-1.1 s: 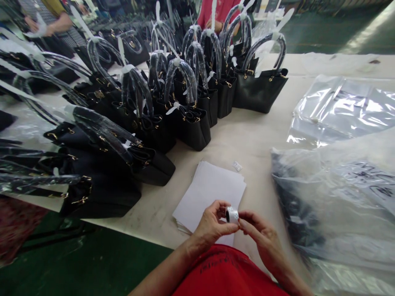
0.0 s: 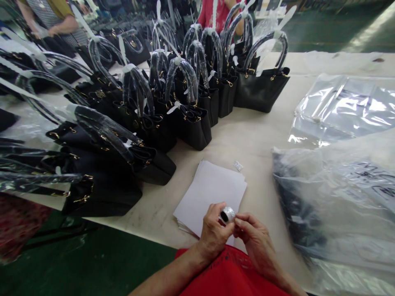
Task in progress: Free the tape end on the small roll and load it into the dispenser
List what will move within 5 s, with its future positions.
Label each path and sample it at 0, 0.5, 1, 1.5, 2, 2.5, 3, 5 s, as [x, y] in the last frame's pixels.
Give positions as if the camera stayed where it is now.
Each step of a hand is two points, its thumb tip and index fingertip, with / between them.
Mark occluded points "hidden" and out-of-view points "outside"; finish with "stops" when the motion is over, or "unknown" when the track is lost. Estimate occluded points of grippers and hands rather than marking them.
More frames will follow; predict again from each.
left hand: [232, 222]/[228, 206] [231, 220]/[229, 206] [231, 217]/[222, 203] [229, 213]/[225, 208] [228, 214]/[226, 209] [231, 216]/[228, 211] [236, 226]/[228, 207] unknown
right hand: [236, 219]/[235, 219] [236, 216]/[236, 219] [234, 216]/[232, 213] [231, 214]/[229, 209] [230, 212]/[229, 209] [232, 209]/[231, 211] [237, 220]/[233, 213] unknown

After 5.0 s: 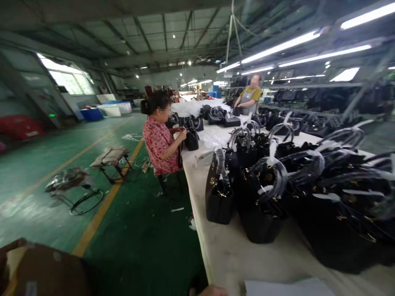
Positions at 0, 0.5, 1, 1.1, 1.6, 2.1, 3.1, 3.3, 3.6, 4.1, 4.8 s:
small clear tape roll with black core: hidden hidden [188, 174] [192, 168] [204, 153] [209, 154] stops

